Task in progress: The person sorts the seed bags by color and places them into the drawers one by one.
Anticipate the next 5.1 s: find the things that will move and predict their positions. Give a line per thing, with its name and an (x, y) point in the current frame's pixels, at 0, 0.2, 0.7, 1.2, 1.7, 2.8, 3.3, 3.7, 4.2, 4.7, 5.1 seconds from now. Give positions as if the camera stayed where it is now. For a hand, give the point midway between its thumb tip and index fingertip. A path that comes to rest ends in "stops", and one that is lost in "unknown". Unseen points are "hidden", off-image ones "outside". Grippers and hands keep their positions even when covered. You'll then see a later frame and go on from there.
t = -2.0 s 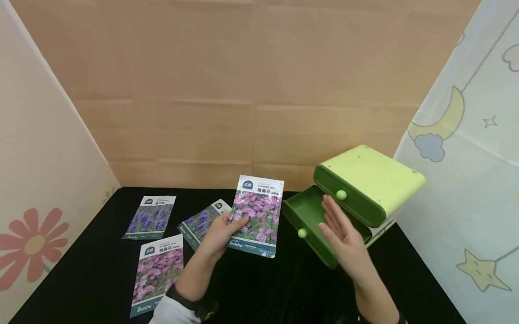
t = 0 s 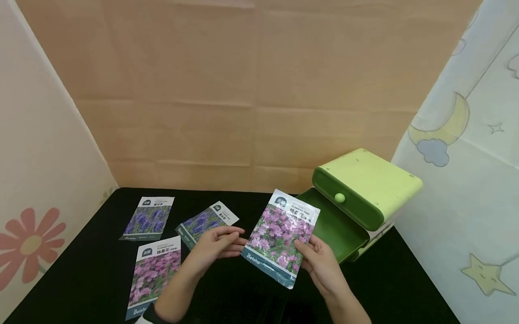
pink flower seed packet: (281, 238) (295, 229) (310, 219) (310, 220) (320, 214) stops
pink flower seed packet: (154, 274) (154, 274) (154, 274) (157, 277) (157, 276) (157, 278) (157, 277) (157, 276) (163, 266) (194, 256) (225, 252)
left hand: (242, 235) (203, 223) (150, 242) (150, 257) (153, 256) (157, 259) (151, 265) (150, 266) (155, 249) (193, 240) (223, 236)
right hand: (299, 238) (311, 231) (329, 225) (327, 226) (340, 222) (355, 225) (351, 218) (341, 212) (294, 227) (266, 247) (263, 252)

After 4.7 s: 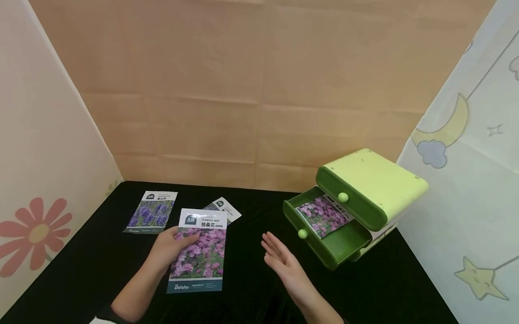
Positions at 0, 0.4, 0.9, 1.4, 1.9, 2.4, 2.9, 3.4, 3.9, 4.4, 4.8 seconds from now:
pink flower seed packet: (199, 250) (229, 248) (240, 254) (246, 261) (255, 251) (296, 221) (318, 210) (315, 210) (316, 208) (320, 209) (322, 213)
left hand: (197, 235) (226, 232) (239, 238) (245, 243) (241, 236) (264, 235) (304, 235) (310, 239) stops
right hand: (269, 244) (265, 249) (262, 254) (261, 260) (272, 254) (314, 227) (338, 217) (337, 218) (337, 221) (343, 214) (353, 222)

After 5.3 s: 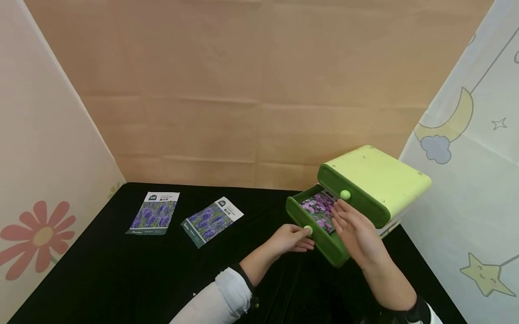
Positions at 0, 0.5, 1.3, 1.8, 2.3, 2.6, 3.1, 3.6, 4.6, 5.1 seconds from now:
green middle drawer with knob: (323, 229) (328, 228) (338, 221) (343, 213) (342, 212) (354, 221) stops
green top drawer with knob: (352, 195) (352, 195) (352, 195) (352, 195) (352, 195) (352, 195) (354, 195) (352, 197) (342, 205) (338, 207)
left hand: (317, 237) (323, 235) (338, 223) (346, 217) (344, 220) (342, 204) (358, 198) (355, 200) (331, 213) (322, 218)
right hand: (347, 207) (370, 169) (379, 172) stops

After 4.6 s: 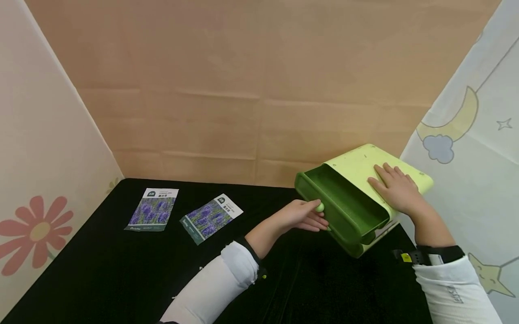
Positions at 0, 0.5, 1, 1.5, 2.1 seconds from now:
left hand: (331, 212) (322, 218) (320, 221) (257, 209) (210, 202)

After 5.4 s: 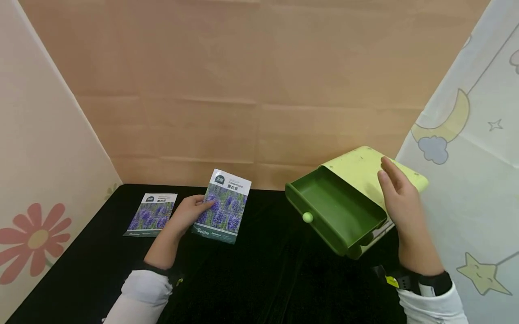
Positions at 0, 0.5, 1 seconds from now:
purple lavender seed packet: (222, 206) (241, 221) (257, 235)
left hand: (213, 202) (229, 215) (243, 228)
right hand: (387, 165) (299, 225) (273, 249)

